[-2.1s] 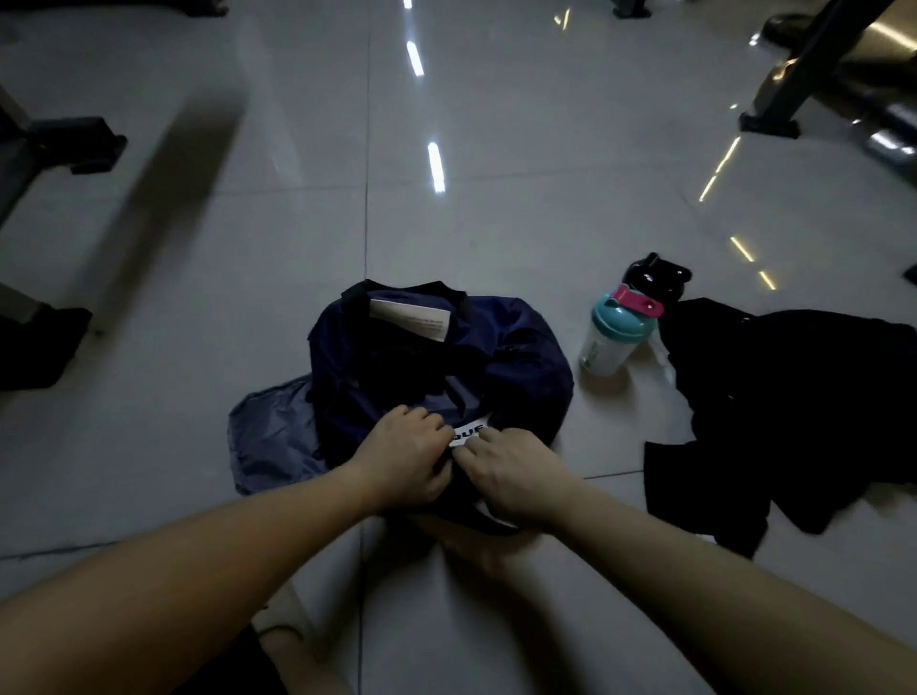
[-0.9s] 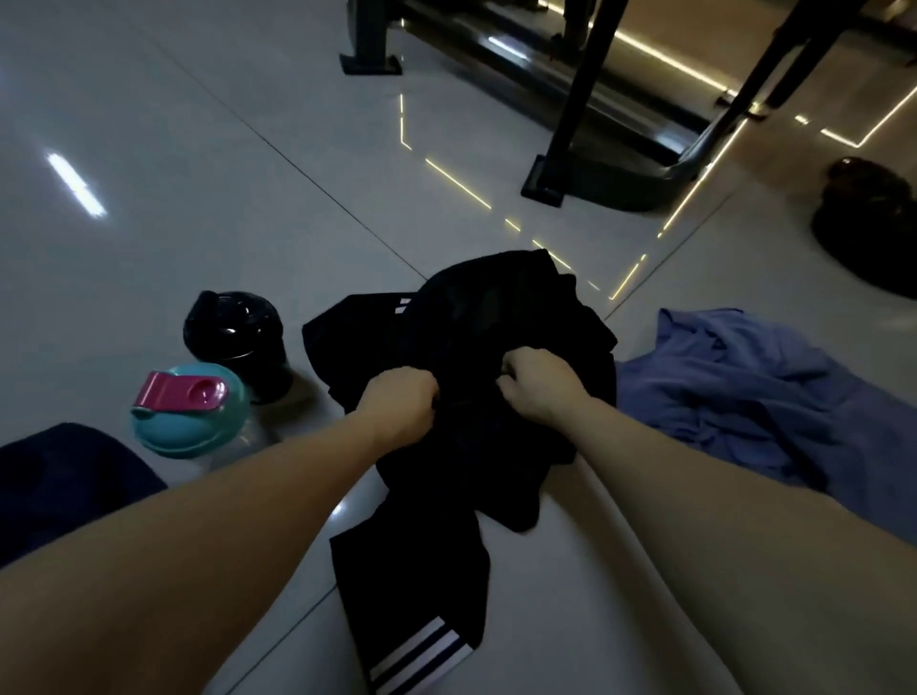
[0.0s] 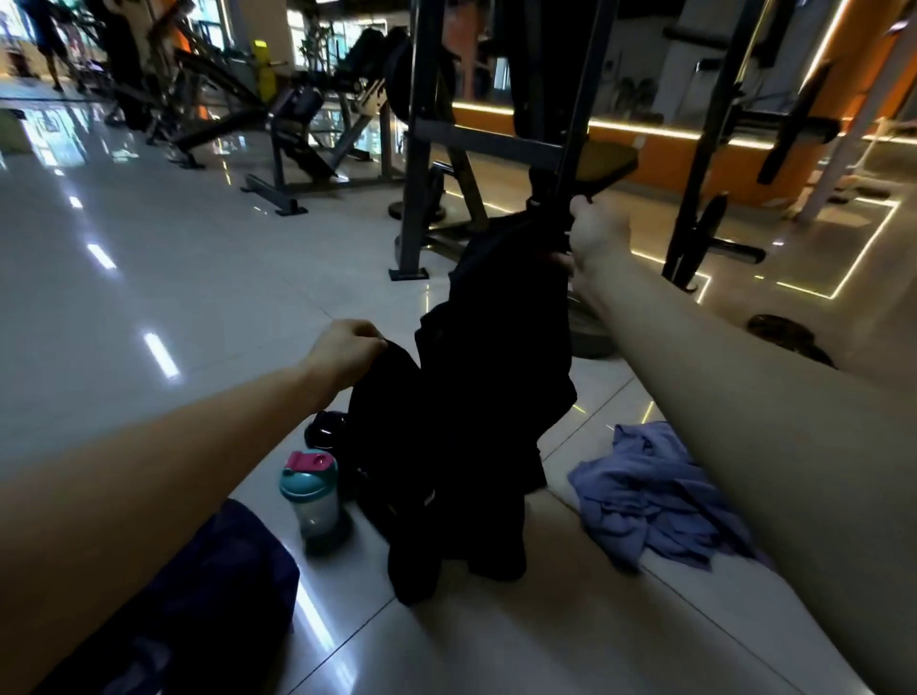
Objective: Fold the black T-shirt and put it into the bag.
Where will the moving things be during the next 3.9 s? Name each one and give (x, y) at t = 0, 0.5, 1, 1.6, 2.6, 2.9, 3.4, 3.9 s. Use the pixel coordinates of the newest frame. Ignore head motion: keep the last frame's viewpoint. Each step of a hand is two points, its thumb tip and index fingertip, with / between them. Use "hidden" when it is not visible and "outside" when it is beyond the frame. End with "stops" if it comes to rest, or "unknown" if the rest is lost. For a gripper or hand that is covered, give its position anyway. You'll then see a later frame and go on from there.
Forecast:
black T-shirt with white sleeve stripes: (437, 459) (413, 438) (426, 392) (443, 401) (487, 391) (456, 393) (431, 419) (460, 458)
left hand: (379, 347)/(387, 354) (379, 274)/(389, 282) (321, 215)/(334, 224) (357, 320)/(354, 321) (437, 242)/(474, 238) (448, 227)/(478, 225) (411, 180)/(455, 184) (231, 190)/(253, 223)
right hand: (573, 203)/(558, 200) (482, 354)/(462, 342) (495, 328)/(483, 345) (565, 214)/(551, 234) (514, 278)/(503, 269) (521, 343)/(483, 346) (444, 465)/(445, 431) (554, 317)/(543, 340)

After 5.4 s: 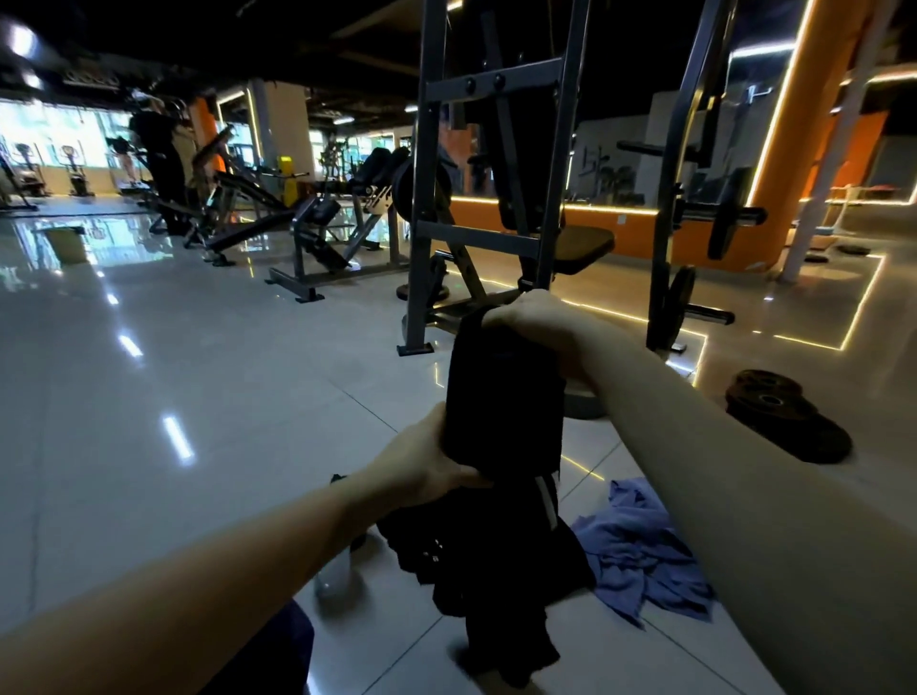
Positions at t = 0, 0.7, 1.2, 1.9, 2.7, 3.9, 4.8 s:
black T-shirt with white sleeve stripes: (504, 459) (467, 486) (452, 521) (513, 649) outside outside outside
left hand: (487, 472)/(475, 407) (390, 318)/(398, 336) (333, 246)/(332, 267) (422, 483)/(428, 483) (458, 560)/(451, 552) outside outside
right hand: (482, 321)/(485, 328) (576, 312)/(558, 335) (646, 305)/(618, 281) (639, 504)/(636, 503) (609, 582)/(613, 578) outside outside

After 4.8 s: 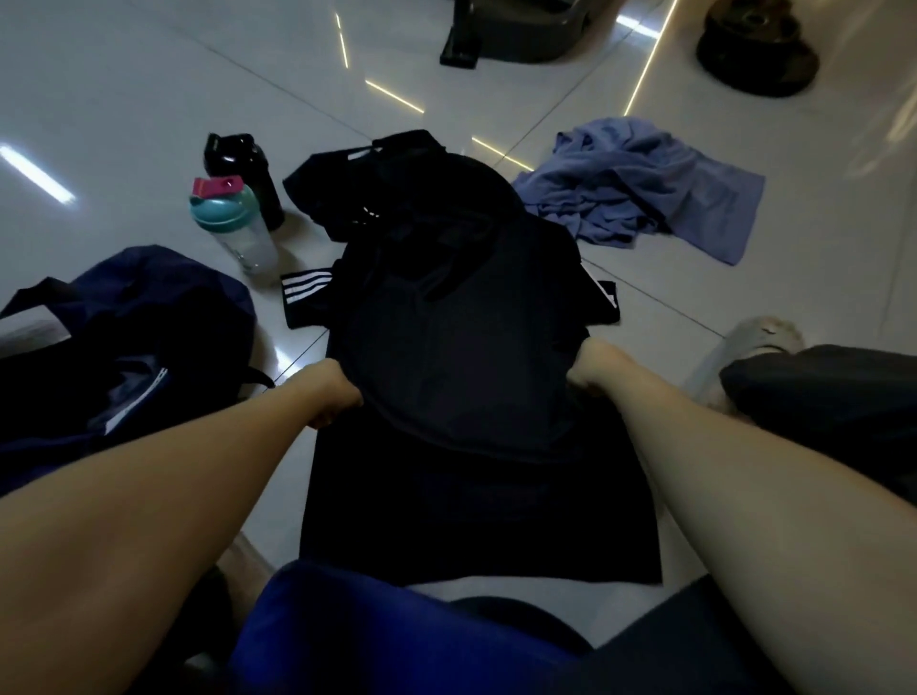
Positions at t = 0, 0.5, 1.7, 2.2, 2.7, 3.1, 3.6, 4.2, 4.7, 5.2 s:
black T-shirt with white sleeve stripes: (473, 408) (469, 379) (476, 373) (471, 352) (480, 374) (470, 398) (473, 402) (478, 387) (485, 382) (471, 389)
black garment with small white logo: (401, 183) (401, 183) (385, 155) stops
left hand: (355, 403)/(343, 405) (391, 239)/(361, 221) (416, 198)/(407, 190) (399, 169)/(392, 169) (420, 304)/(407, 284) (411, 351)/(377, 310) (428, 366)/(398, 319) (508, 321)/(485, 271) (508, 331)/(486, 280) (497, 402)/(493, 377)
right hand: (573, 378)/(580, 378) (540, 233)/(555, 217) (534, 244)/(546, 243) (568, 205)/(574, 197) (610, 293)/(621, 296) (548, 361)/(569, 362) (627, 389)/(638, 404) (616, 301)/(638, 297) (692, 304)/(683, 310) (614, 406)/(640, 418)

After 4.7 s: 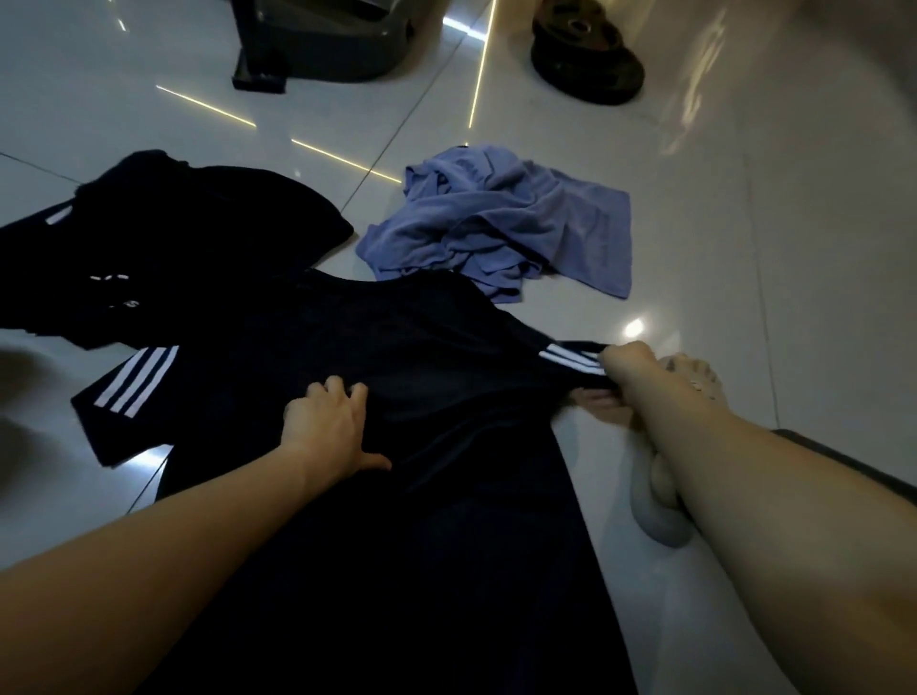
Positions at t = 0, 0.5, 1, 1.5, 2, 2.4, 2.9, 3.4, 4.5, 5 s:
black T-shirt with white sleeve stripes: (387, 487) (370, 509) (371, 516) (392, 502) (392, 502) (392, 502) (390, 485) (399, 475) (398, 485) (409, 505)
left hand: (397, 463)/(352, 391) (401, 589)/(390, 538) (405, 639)/(396, 542) (257, 694)/(236, 632) (241, 609)/(194, 608) (281, 453)/(253, 408) (177, 392)/(156, 378) (168, 401)/(130, 391) (253, 359)/(254, 365) (243, 566)/(213, 551)
right hand: (603, 365)/(595, 374) (550, 525)/(583, 528) outside (471, 625)/(457, 553) (417, 528)/(412, 483) (464, 353)/(479, 353) (393, 345)/(395, 326) (296, 429)/(297, 379) (318, 346)/(325, 339) (331, 343)/(345, 336)

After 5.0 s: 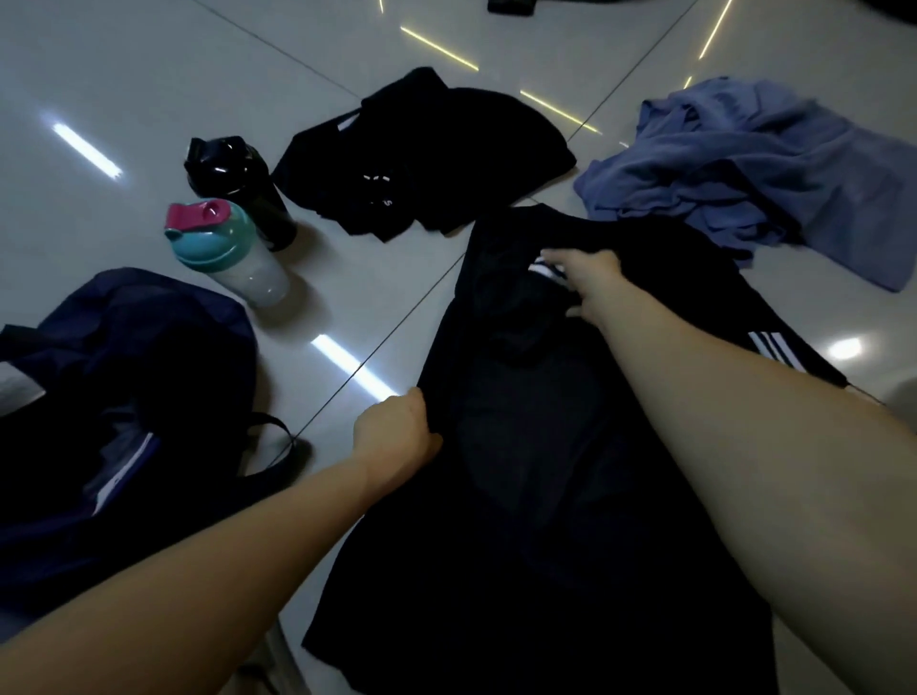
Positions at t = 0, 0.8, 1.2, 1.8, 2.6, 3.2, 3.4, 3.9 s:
black T-shirt with white sleeve stripes: (566, 437) (578, 453) (587, 453) (603, 460) (600, 452) (599, 459) (595, 465) (586, 439)
left hand: (434, 431)/(414, 412) (438, 478)/(424, 457) (419, 517)/(412, 507) (458, 620)/(441, 606) (413, 600)/(397, 592) (433, 563)/(418, 561) (422, 606)/(394, 617) (501, 447)/(495, 358)
right hand: (542, 266)/(552, 265) (569, 303)/(578, 297) (581, 320)/(578, 315) (490, 434)/(513, 441) (472, 531)/(484, 534) (478, 500)/(500, 501) (472, 499)/(510, 498) (553, 420)/(556, 374)

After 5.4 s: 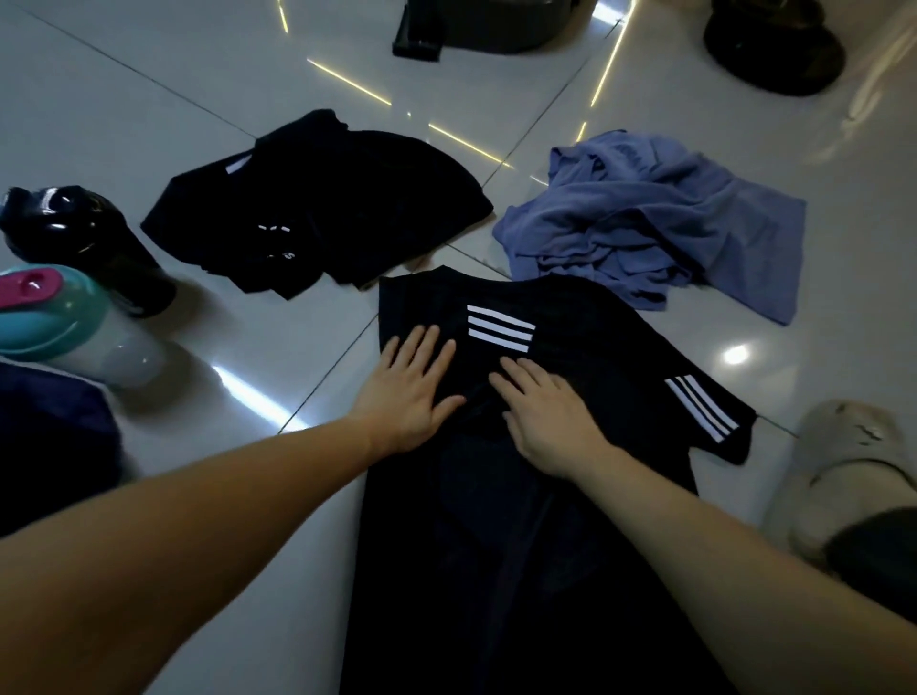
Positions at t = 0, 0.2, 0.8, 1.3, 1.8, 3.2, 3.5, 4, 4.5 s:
black T-shirt with white sleeve stripes: (523, 480) (523, 480) (507, 466) (530, 473) (517, 482) (506, 470) stops
left hand: (460, 393)/(446, 341) (483, 380)/(464, 324) (525, 415)/(511, 338) (529, 414)/(514, 335) (588, 325)/(572, 349) (486, 342)/(479, 353) (488, 339)/(478, 350) (469, 340)/(455, 338) (528, 393)/(507, 334)
right hand: (507, 412)/(497, 376) (575, 405)/(578, 370) (717, 406)/(727, 401) (768, 370)/(786, 366) (661, 331)/(659, 342) (560, 344)/(563, 300) (565, 347)/(578, 306) (555, 362)/(574, 319) (551, 363)/(576, 320)

